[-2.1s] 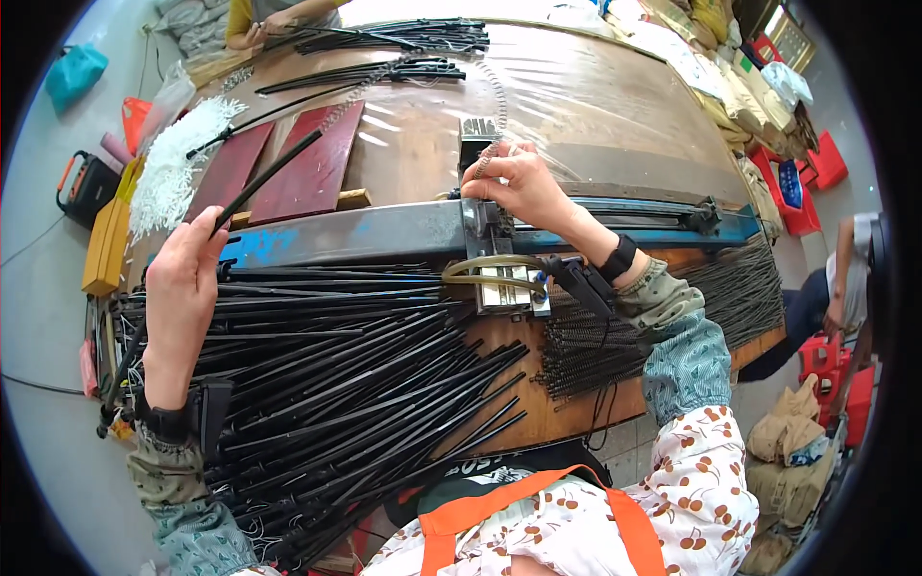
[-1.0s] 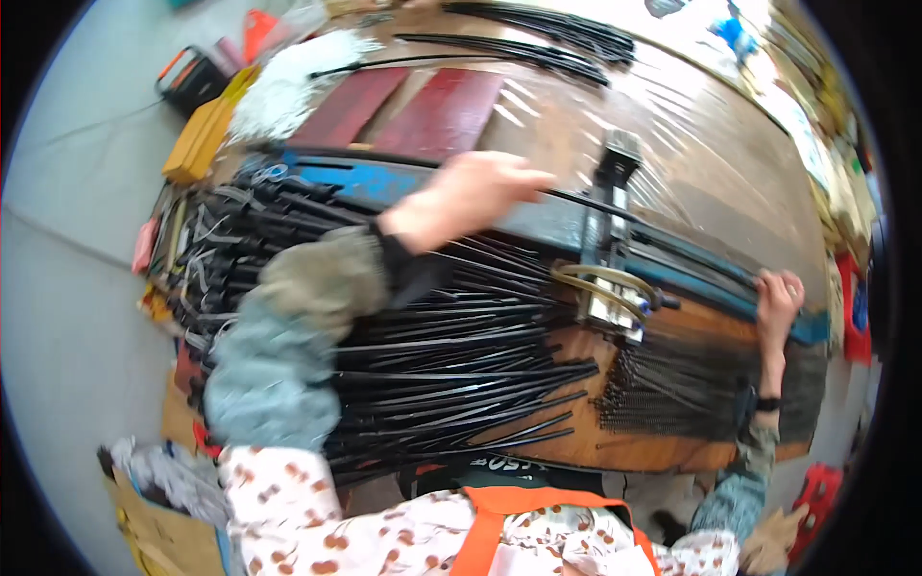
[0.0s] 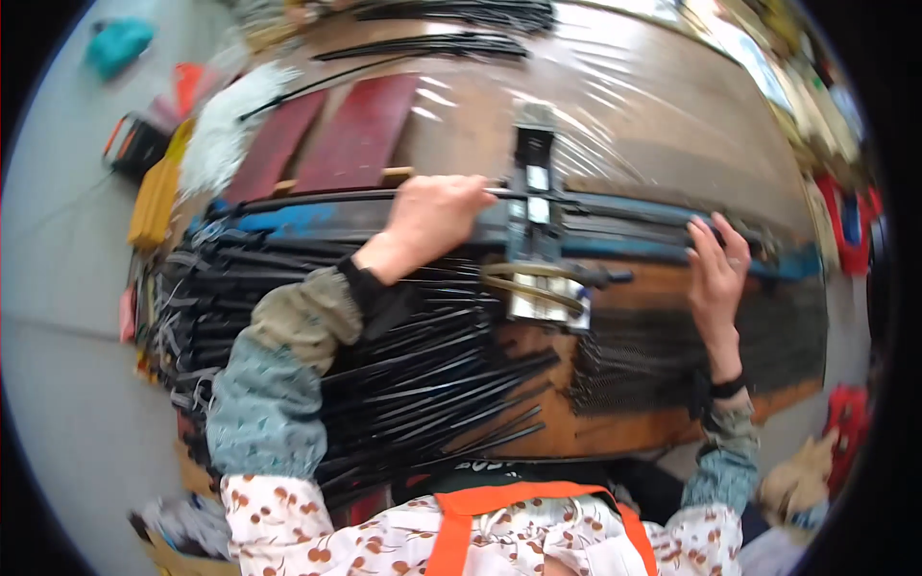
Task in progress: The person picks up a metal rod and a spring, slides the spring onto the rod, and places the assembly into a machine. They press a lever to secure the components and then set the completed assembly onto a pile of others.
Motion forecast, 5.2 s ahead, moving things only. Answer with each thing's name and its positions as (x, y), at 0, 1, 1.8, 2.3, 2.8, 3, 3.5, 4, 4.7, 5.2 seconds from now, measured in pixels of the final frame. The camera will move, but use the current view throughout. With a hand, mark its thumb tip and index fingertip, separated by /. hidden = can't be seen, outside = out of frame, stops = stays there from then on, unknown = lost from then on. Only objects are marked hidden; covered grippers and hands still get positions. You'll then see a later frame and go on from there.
black metal rod: (372, 194) (375, 155) hidden hidden hidden hidden hidden hidden hidden hidden
black metal rod: hidden hidden hidden (414, 363) (446, 341) (435, 364) (443, 359) (444, 352) (429, 351) (428, 313)
left hand: (491, 199)/(472, 200) (450, 169)/(440, 162) (477, 344)/(468, 340) (478, 356)/(479, 347) (535, 342)/(540, 324) (520, 351)/(527, 335) (521, 354)/(525, 338) (521, 349)/(524, 331) (528, 346)/(529, 326) (556, 283)/(549, 260)
right hand: (700, 249)/(698, 230) (640, 323)/(653, 300) (601, 304)/(587, 314) (580, 423)/(573, 413) (678, 426)/(659, 412) (694, 446)/(667, 434) (675, 466)/(674, 454) (680, 468)/(671, 452) (655, 466)/(625, 471) (532, 469)/(507, 464)

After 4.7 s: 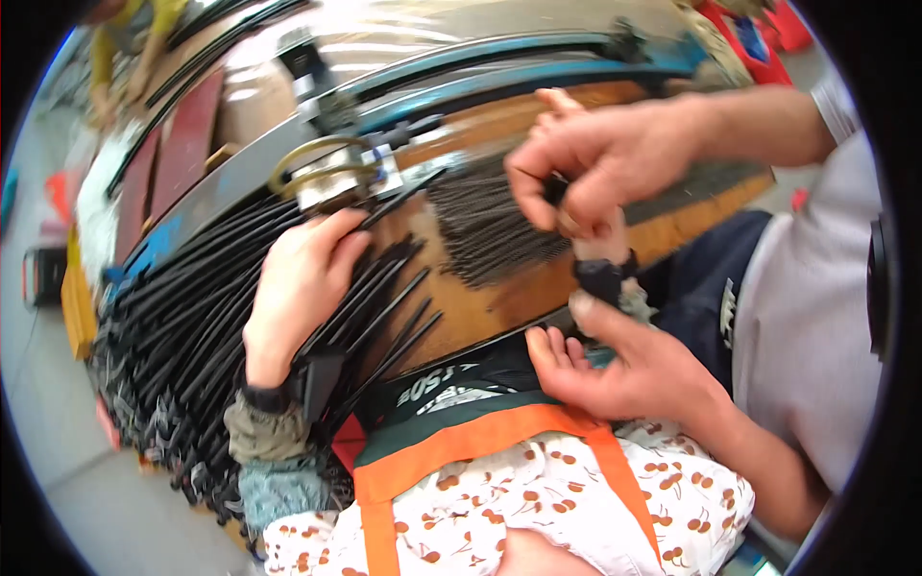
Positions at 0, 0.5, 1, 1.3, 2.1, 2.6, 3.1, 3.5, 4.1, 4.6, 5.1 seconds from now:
black metal rod: (274, 285) (238, 247) (246, 243) (244, 236) (251, 241) (261, 239) (268, 253) (304, 239) (313, 212) (341, 114) (356, 111)
long coil spring: hidden hidden hidden hidden hidden hidden hidden hidden (628, 125) (676, 111) (679, 106)
left hand: (366, 236)/(363, 218) (321, 154)/(316, 140) (336, 134)/(322, 113) (331, 128)/(318, 110) (348, 134)/(335, 117) (360, 138)/(346, 122) (369, 167)/(366, 142) (405, 186)/(405, 156) (410, 179)/(420, 152) (409, 112)/(451, 77) (414, 106)/(440, 74)
right hand: (591, 309)/(553, 326) (433, 362)/(398, 366) (386, 331)/(365, 328) (383, 325)/(356, 327) (367, 347)/(352, 344) (373, 352)/(353, 350) (386, 340)/(348, 344) (525, 96)/(505, 110) (519, 148)/(516, 121) (617, 107)/(626, 92) (627, 99)/(639, 85)

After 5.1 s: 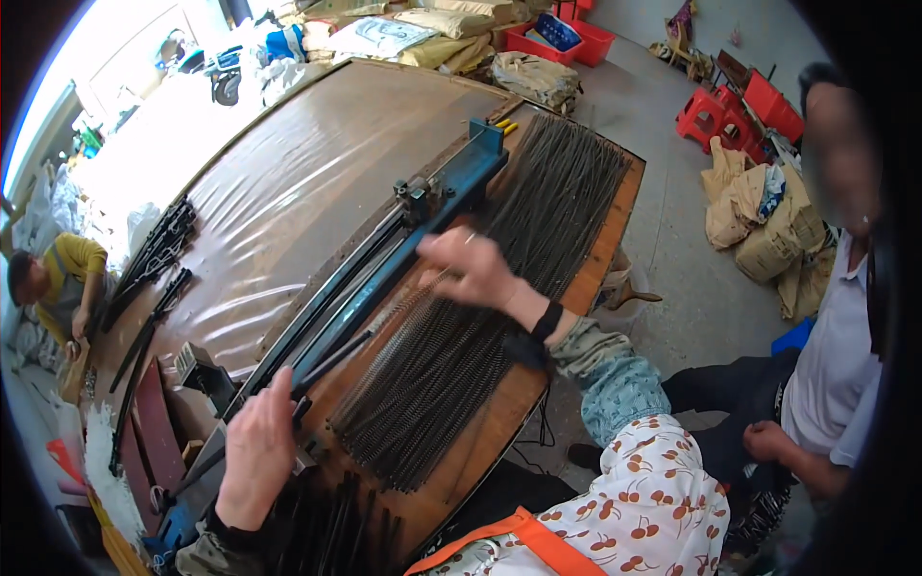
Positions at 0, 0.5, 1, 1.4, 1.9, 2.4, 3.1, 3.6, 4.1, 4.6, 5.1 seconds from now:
black metal rod: (245, 436) (230, 457) (185, 514) (195, 504) (222, 505) (157, 520) (154, 555) (173, 499) (188, 481) stops
long coil spring: (483, 230) (455, 333) (357, 345) (402, 381) (426, 391) (295, 354) (126, 371) (254, 360) (297, 320) (297, 322) (286, 345)
left hand: (278, 408)/(278, 377) (258, 438)/(259, 410) (199, 490)/(187, 461) (213, 496)/(208, 467) (237, 499)/(236, 468) (169, 500)/(160, 488) (155, 540)/(142, 526) (187, 486)/(176, 469) (230, 425)/(221, 430) (232, 421)/(225, 422) (236, 421)/(227, 422)
right hand: (436, 265)/(436, 246) (352, 369)/(333, 322) (337, 353)/(324, 340) (312, 395)/(306, 378) (328, 434)/(328, 422) (340, 355)/(329, 345) (215, 423)/(215, 415) (352, 248)/(349, 246) (384, 227)/(387, 223) (386, 227)/(388, 221) (384, 252)/(371, 241)

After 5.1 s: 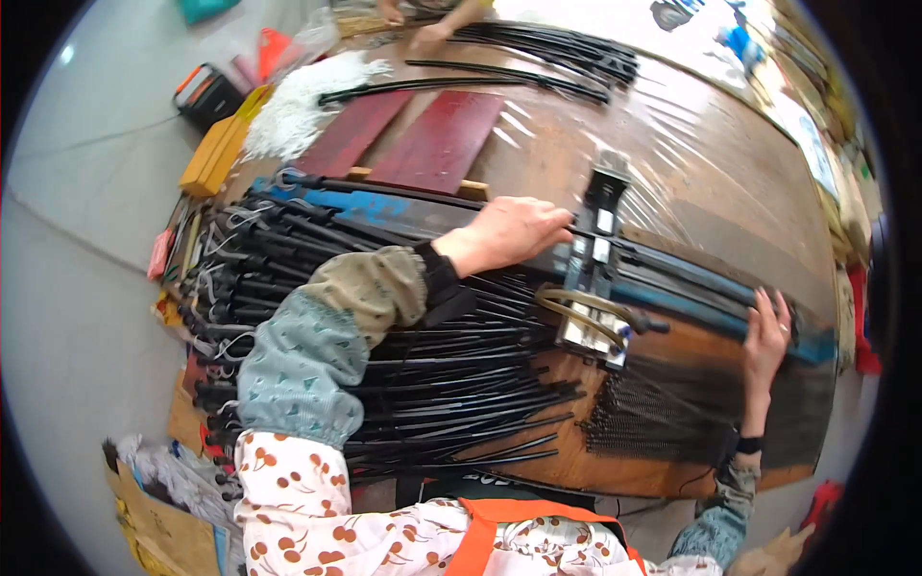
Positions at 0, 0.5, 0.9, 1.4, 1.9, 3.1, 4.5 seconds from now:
black metal rod: (447, 200) (468, 204) (482, 215) (457, 123) hidden hidden hidden
long coil spring: (689, 274) (616, 239) hidden hidden hidden hidden hidden
black metal rod: hidden hidden hidden hidden (424, 414) (521, 343) (479, 233)
long coil spring: hidden hidden hidden (676, 467) (668, 415) (733, 382) (709, 357)
left hand: (565, 238)/(554, 226) (556, 231)/(547, 226) (554, 230)/(549, 227) (468, 180)/(470, 168) (513, 401)/(507, 402) (566, 357)/(599, 348) (500, 247)/(564, 222)
right hand: (756, 312)/(759, 296) (665, 342)/(678, 314) (652, 333)/(652, 316) (623, 487)/(626, 480) (611, 394)/(610, 381) (678, 368)/(702, 338) (673, 336)/(692, 311)

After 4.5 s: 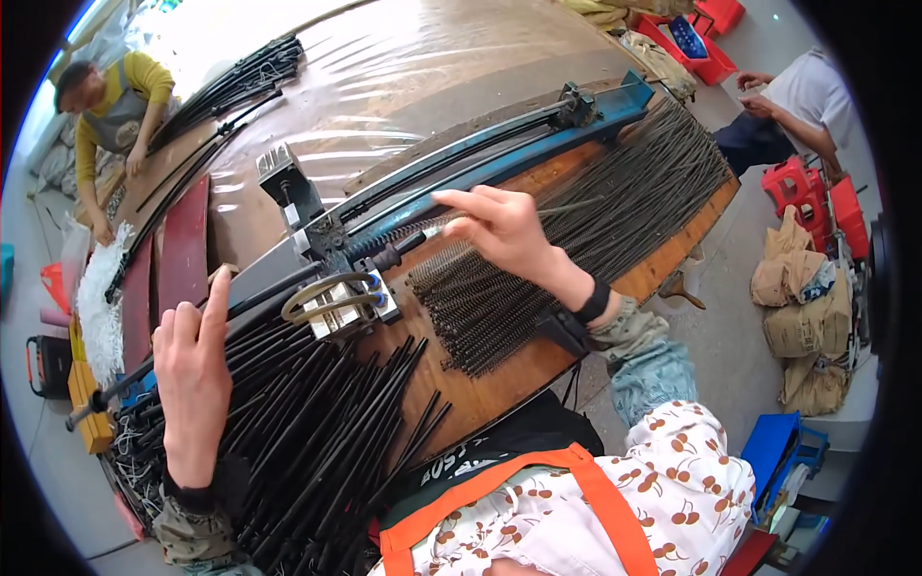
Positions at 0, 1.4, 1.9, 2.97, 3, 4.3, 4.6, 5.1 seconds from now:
black metal rod: (194, 334) (147, 372) (201, 306) (218, 294) (219, 294) hidden hidden hidden
long coil spring: (483, 220) (314, 199) (421, 159) (354, 200) (336, 210) hidden hidden hidden
black metal rod: hidden hidden hidden hidden hidden (239, 406) (224, 404) (311, 401)
long coil spring: hidden hidden hidden hidden hidden hidden (521, 233) (589, 266)
left hand: (224, 323)/(235, 265) (179, 341)/(176, 309) (283, 247)/(275, 253) (285, 248)/(277, 255) (285, 249)/(277, 256) (265, 395)/(251, 398) (270, 381)/(256, 387) (427, 358)/(410, 349)
right hand: (430, 239)/(421, 205) (461, 128)/(457, 127) (523, 114)/(529, 112) (449, 237)/(439, 213) (444, 245)/(432, 219) (459, 264)/(460, 261) (457, 285)/(461, 278) (465, 340)/(447, 322)

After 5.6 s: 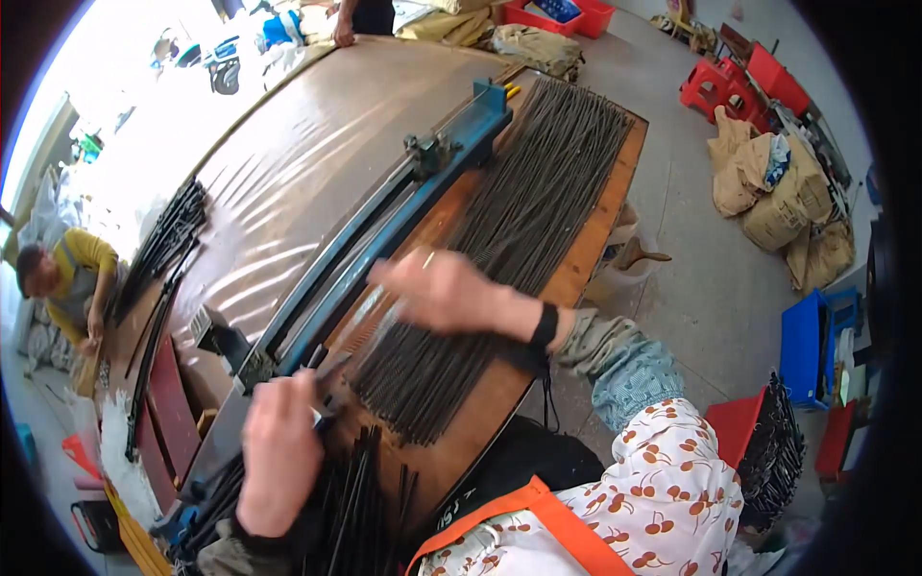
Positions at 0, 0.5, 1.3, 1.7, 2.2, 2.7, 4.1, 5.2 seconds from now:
black metal rod: (256, 425) (270, 368) (246, 401) (214, 447) (219, 467) (127, 504) (202, 448) (206, 440)
long coil spring: (483, 245) (489, 196) (469, 215) (413, 280) (385, 333) (171, 249) (307, 277) (260, 351)
left hand: (293, 413)/(298, 373) (311, 347)/(317, 299) (292, 381)/(300, 352) (246, 414)/(244, 379) (237, 442)/(240, 397) (130, 478)/(118, 466) (241, 381)/(237, 389) (241, 389)/(237, 394)
right hand: (402, 308)/(382, 273) (431, 245)/(416, 212) (419, 233)/(421, 231) (371, 313)/(368, 301) (318, 363)/(294, 344) (251, 334)/(253, 335) (385, 180)/(386, 177) (344, 349)/(325, 335)

